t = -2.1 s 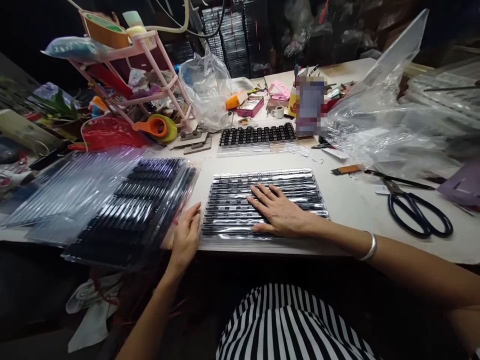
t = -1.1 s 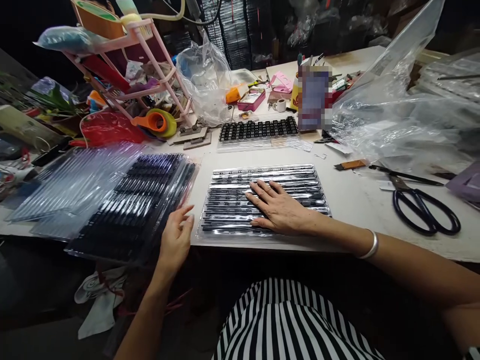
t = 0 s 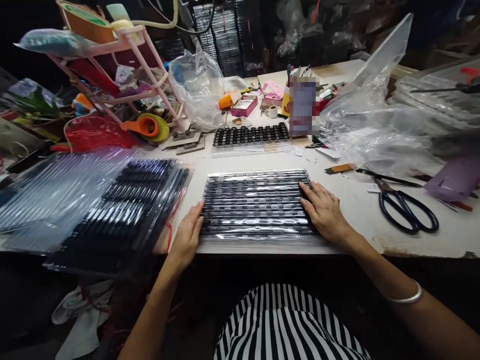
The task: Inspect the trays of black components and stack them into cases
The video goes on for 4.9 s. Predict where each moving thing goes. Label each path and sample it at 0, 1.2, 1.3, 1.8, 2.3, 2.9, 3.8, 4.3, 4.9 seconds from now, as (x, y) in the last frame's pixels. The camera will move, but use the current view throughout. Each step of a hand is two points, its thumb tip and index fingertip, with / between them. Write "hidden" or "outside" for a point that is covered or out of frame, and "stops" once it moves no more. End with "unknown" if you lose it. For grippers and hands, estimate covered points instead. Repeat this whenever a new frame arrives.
left hand: (204, 219)/(204, 202) (230, 214)/(219, 191) (238, 214)/(224, 187) (207, 200)/(211, 187) (210, 200)/(214, 193) (210, 198)/(218, 187) (226, 207)/(223, 191) (264, 203)/(257, 177) (268, 200)/(269, 179)
right hand: (304, 198)/(300, 183) (270, 212)/(264, 189) (260, 217)/(254, 189) (269, 204)/(262, 186) (279, 196)/(277, 177) (279, 196)/(274, 178) (278, 197)/(274, 177) (284, 191)/(283, 173) (299, 168)/(297, 164)

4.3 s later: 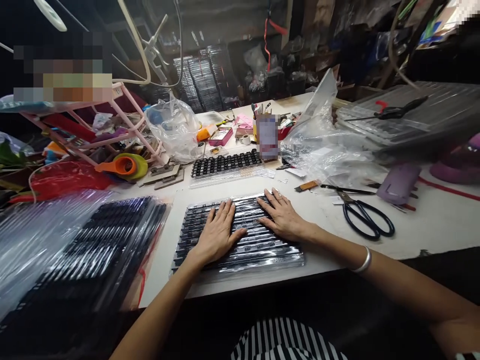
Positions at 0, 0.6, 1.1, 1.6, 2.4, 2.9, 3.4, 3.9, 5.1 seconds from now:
left hand: (242, 231)/(233, 205) (245, 228)/(245, 206) (247, 228)/(243, 206) (200, 239)/(202, 220) (187, 238)/(194, 223) (197, 244)/(197, 225) (234, 249)/(232, 221) (229, 255)/(232, 226) (214, 240)/(220, 217)
right hand: (259, 217)/(258, 198) (271, 191)/(270, 187) (246, 229)/(247, 205) (249, 244)/(245, 218) (188, 285)/(194, 240) (212, 284)/(210, 242) (264, 269)/(261, 227) (247, 262)/(250, 226) (197, 272)/(209, 234)

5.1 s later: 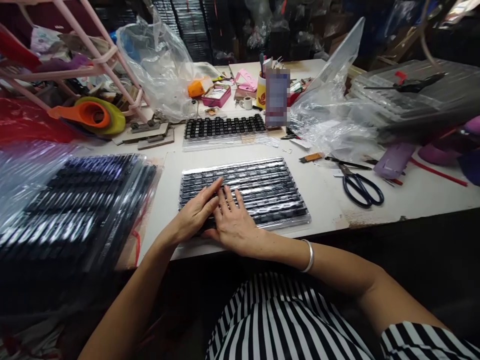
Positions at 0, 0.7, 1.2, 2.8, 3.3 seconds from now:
lidded tray of black components: (241, 195) (237, 197) (241, 196) (376, 272) (402, 264)
left hand: (219, 201)/(221, 180) (223, 203)/(207, 181) (225, 206)/(207, 181) (387, 284)/(354, 260) (391, 275)/(364, 269)
right hand: (197, 234)/(208, 198) (272, 211)/(266, 184) (244, 186)/(242, 165) (429, 257)/(422, 251) (432, 245)/(439, 243)

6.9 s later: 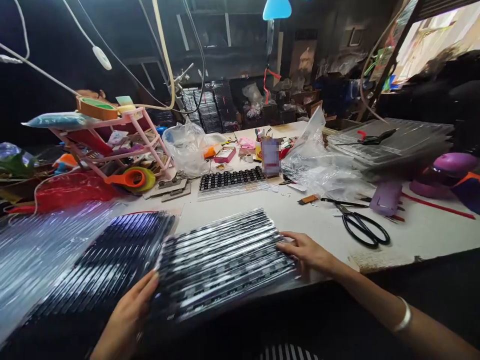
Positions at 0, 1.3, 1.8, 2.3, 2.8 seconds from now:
tray of black components: (223, 264) (260, 235) (257, 242) (251, 246) (253, 243)
clear ribbed plastic lid: (223, 261) (261, 214) (197, 227) (147, 237) (147, 237)
left hand: (162, 269)/(172, 264) (170, 266)/(156, 251) unknown
right hand: (276, 244)/(272, 242) (312, 242)/(308, 216) (310, 237)/(303, 225) (314, 234)/(307, 223) (313, 234)/(307, 225)

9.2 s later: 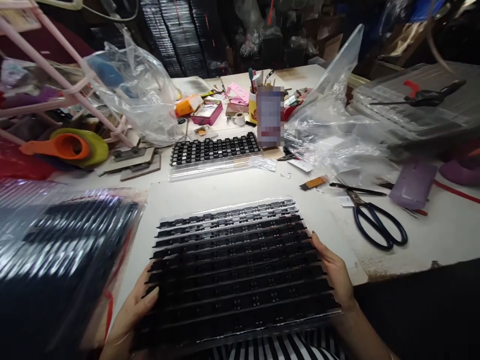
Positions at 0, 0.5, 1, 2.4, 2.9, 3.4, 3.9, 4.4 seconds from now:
tray of black components: (236, 272) (237, 278) (235, 274) (229, 263) (231, 262) (227, 260) (223, 260) (229, 257)
right hand: (306, 234)/(293, 227) (306, 246)/(309, 237) (311, 236)/(301, 237) (300, 230)/(283, 227) (310, 229)/(291, 225) (299, 230)/(283, 229) (300, 228)/(281, 226) (303, 227)/(283, 224)

